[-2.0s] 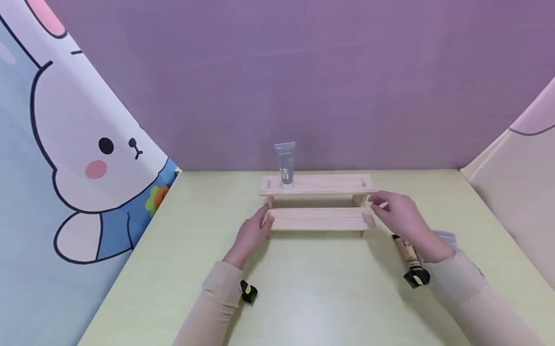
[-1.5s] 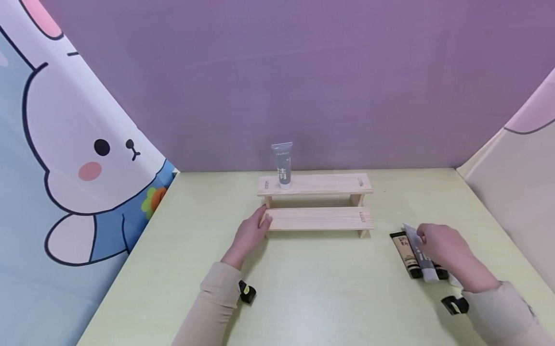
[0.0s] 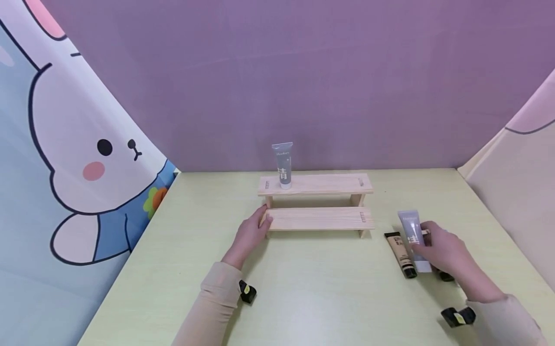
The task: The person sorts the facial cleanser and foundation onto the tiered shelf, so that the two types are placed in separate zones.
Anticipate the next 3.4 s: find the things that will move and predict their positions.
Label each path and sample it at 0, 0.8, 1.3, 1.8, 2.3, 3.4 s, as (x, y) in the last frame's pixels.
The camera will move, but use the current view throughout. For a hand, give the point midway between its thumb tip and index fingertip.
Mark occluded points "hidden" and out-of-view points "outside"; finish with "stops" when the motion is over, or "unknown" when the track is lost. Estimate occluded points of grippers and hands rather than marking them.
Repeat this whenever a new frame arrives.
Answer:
gray facial cleanser tube: (415, 239) (391, 206) (362, 183) (331, 164) (316, 161) (316, 160)
right hand: (417, 236) (391, 203) (362, 183) (330, 164) (315, 160) (355, 187)

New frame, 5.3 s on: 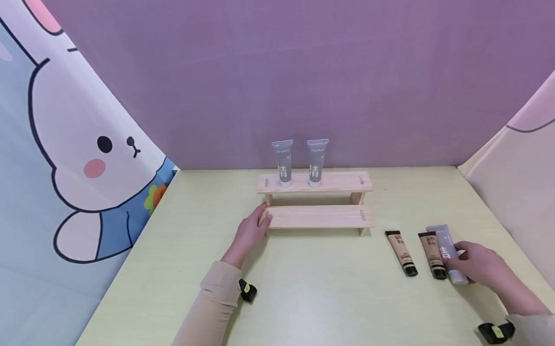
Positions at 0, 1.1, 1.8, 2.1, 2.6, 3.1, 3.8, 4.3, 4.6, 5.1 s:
gray facial cleanser tube: (447, 253) (408, 197) (373, 170) (356, 163) (348, 161) stops
right hand: (450, 254) (406, 203) (369, 176) (354, 168) (345, 166) (352, 171) (391, 203) (423, 236) (440, 246) (436, 252)

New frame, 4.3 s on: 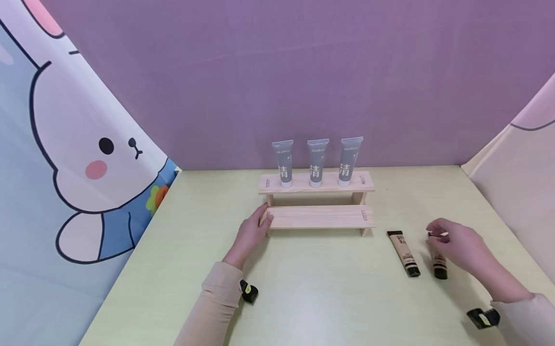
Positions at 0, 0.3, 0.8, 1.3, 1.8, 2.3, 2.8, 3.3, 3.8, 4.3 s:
beige foundation tube with black cap: (438, 258) (438, 258) (434, 254) (431, 246) (414, 226) (384, 210) (346, 202) (313, 200) (302, 203) (302, 204)
right hand: (426, 237) (443, 246) (439, 253) (433, 248) (413, 230) (382, 213) (343, 205) (311, 204) (301, 207) (312, 206)

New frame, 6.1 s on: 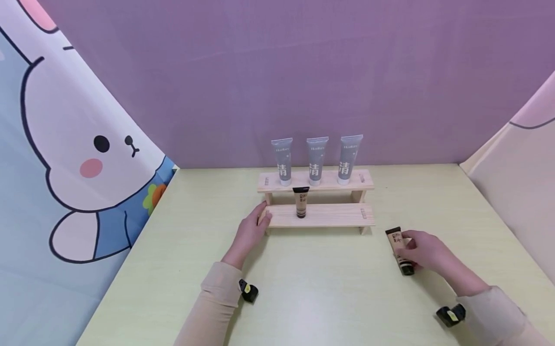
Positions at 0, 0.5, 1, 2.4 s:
beige foundation tube with black cap: (399, 251) (398, 248) (390, 223) (335, 202)
right hand: (399, 244) (398, 242) (389, 215) (335, 200)

